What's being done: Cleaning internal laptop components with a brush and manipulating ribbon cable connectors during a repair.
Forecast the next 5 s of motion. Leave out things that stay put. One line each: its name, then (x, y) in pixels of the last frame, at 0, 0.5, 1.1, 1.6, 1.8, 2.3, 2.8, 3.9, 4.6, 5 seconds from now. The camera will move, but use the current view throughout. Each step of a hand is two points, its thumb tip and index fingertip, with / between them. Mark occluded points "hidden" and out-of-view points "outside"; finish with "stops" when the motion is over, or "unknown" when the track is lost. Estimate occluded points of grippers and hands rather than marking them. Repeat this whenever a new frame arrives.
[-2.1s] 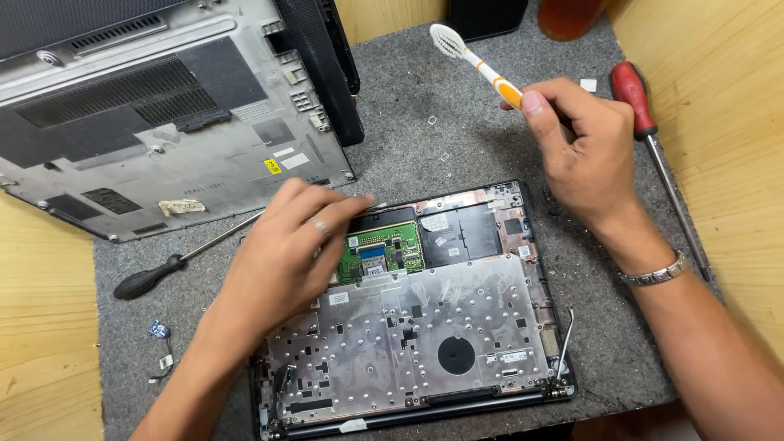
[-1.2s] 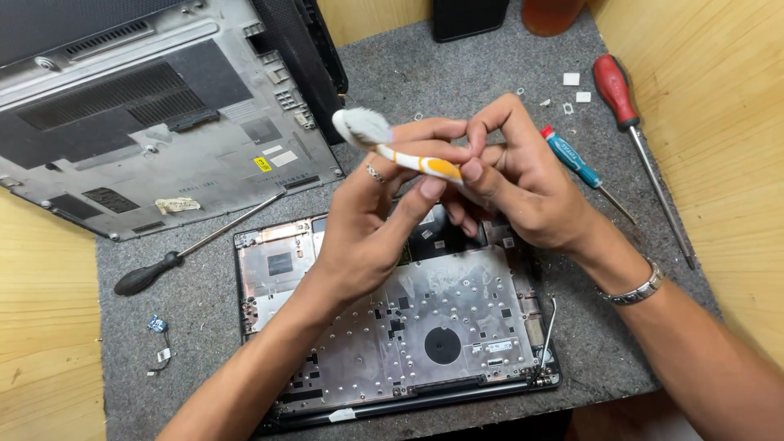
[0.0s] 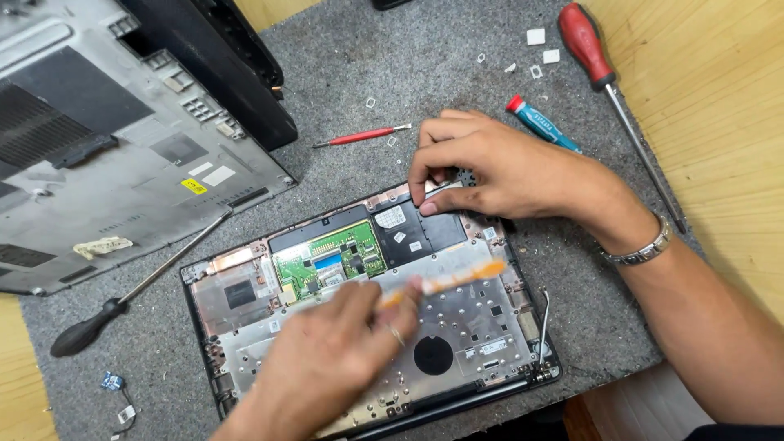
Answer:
orange and white toothbrush: (419, 288) (404, 284) (443, 317) (430, 309) (445, 329) (437, 313) (475, 352) (417, 287) (419, 310) (465, 373)
left hand: (384, 314)/(414, 284) (364, 332)/(403, 278) (417, 340)/(448, 309) (382, 333)/(437, 299) (406, 353)/(451, 319) (394, 345)/(444, 301) (436, 369)/(482, 337) (340, 346)/(418, 282) (336, 365)/(430, 299) (412, 388)/(478, 358)

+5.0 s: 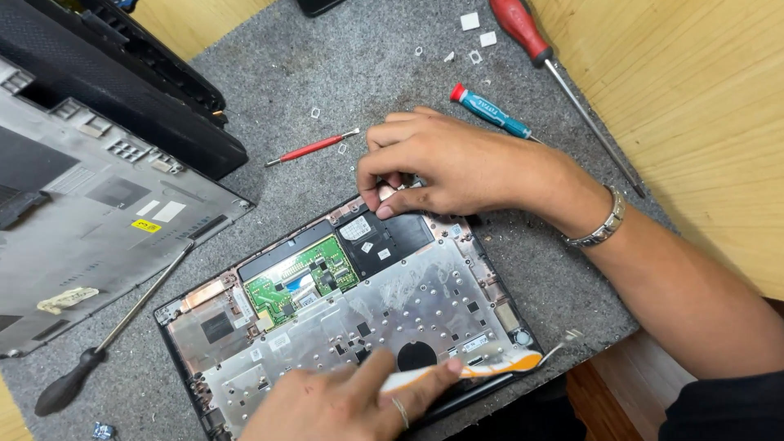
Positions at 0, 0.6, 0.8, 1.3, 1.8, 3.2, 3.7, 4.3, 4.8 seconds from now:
orange and white toothbrush: (443, 372) (435, 319) (425, 319) (421, 327) (416, 325) (409, 329) (406, 326) (420, 356) (390, 309)
left hand: (394, 395)/(454, 356) (370, 366)/(439, 307) (363, 372)/(430, 309) (358, 378)/(427, 322) (348, 366)/(419, 318) (349, 382)/(418, 320) (350, 374)/(416, 314) (367, 387)/(432, 354) (323, 373)/(394, 302)

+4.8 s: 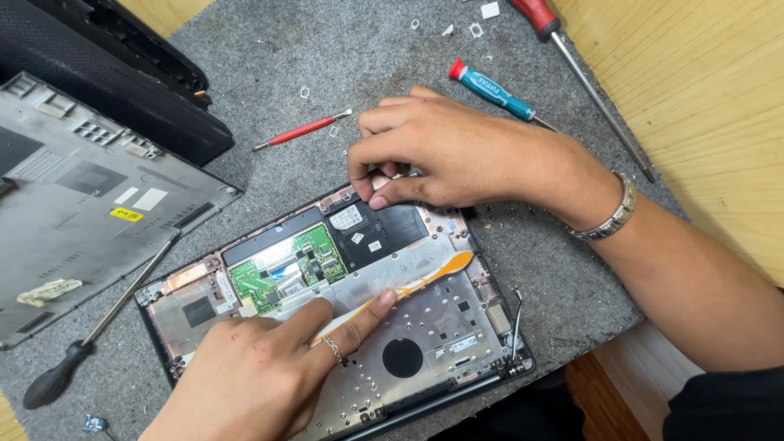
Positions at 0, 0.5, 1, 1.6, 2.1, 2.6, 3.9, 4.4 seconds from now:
orange and white toothbrush: (383, 300) (401, 311) (402, 305) (405, 308) (417, 317) (438, 311) (402, 328) (396, 318)
left hand: (314, 366)/(387, 293) (329, 354)/(408, 302) (331, 343)/(408, 298) (336, 354)/(408, 296) (356, 365)/(421, 307) (387, 347)/(443, 304) (338, 384)/(404, 324) (338, 364)/(402, 307)

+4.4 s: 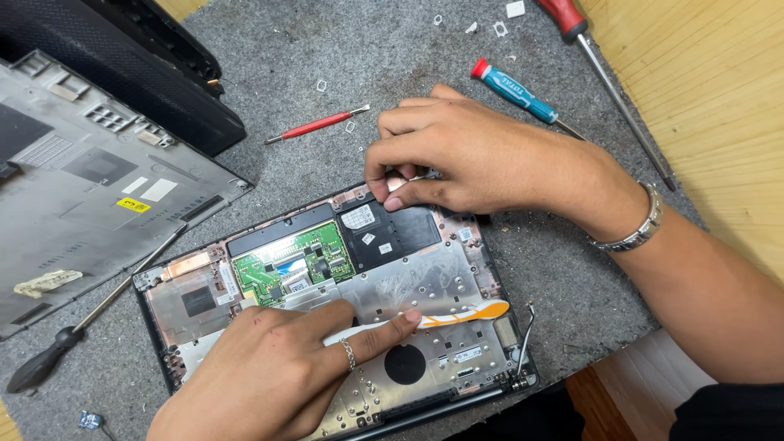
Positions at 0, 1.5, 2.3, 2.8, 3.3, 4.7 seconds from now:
orange and white toothbrush: (408, 321) (437, 338) (436, 324) (408, 338) (395, 307) (401, 303)
left hand: (346, 366)/(415, 310) (384, 383)/(445, 325) (375, 382)/(441, 317) (344, 373)/(416, 329) (334, 336)/(404, 292) (341, 324)/(408, 293)

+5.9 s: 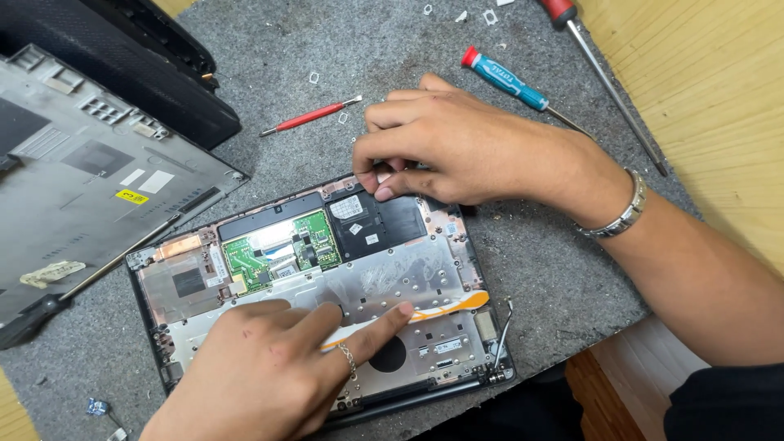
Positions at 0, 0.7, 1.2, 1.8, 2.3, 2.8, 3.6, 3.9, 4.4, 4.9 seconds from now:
orange and white toothbrush: (399, 318) (376, 311) (402, 304) (401, 291) (394, 298) (394, 284) (388, 273) (411, 277) (395, 234) (399, 236)
left hand: (340, 365)/(402, 307) (325, 348)/(380, 296) (352, 349)/(412, 290) (360, 335)/(412, 277) (339, 335)/(404, 288) (343, 328)/(402, 271) (342, 310)/(395, 264) (364, 316)/(415, 266) (347, 284)/(397, 224) (358, 274)/(402, 225)
right hand: (377, 196)/(382, 189) (371, 181)/(372, 174) stops

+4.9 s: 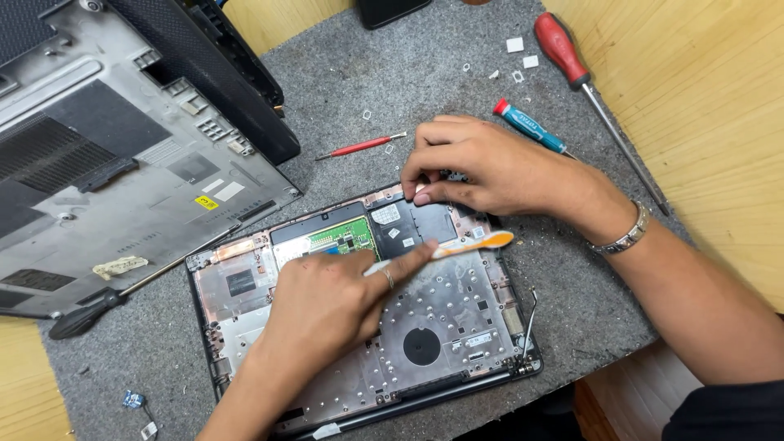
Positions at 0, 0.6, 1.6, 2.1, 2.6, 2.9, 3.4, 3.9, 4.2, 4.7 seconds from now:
orange and white toothbrush: (428, 252) (351, 277) (275, 379) (389, 423) (209, 347) (215, 310) (222, 312) (230, 334) (274, 364) (239, 258)
left hand: (388, 285)/(432, 242) (317, 323)/(349, 269) (249, 440)/(262, 383) outside/(382, 420) (205, 388)/(188, 350) (211, 343)/(210, 314) (216, 342)/(214, 317) (221, 370)/(222, 341) (256, 400)/(266, 378) (225, 287)/(215, 288)
right hand: (412, 199)/(410, 194) (412, 202)/(402, 191) (418, 202)/(403, 193) (423, 194)/(407, 188) (401, 227)/(378, 212) (387, 288)/(342, 266) (385, 291)/(335, 269) (394, 292)/(345, 276) (421, 255)/(392, 245) (440, 106)/(436, 104)

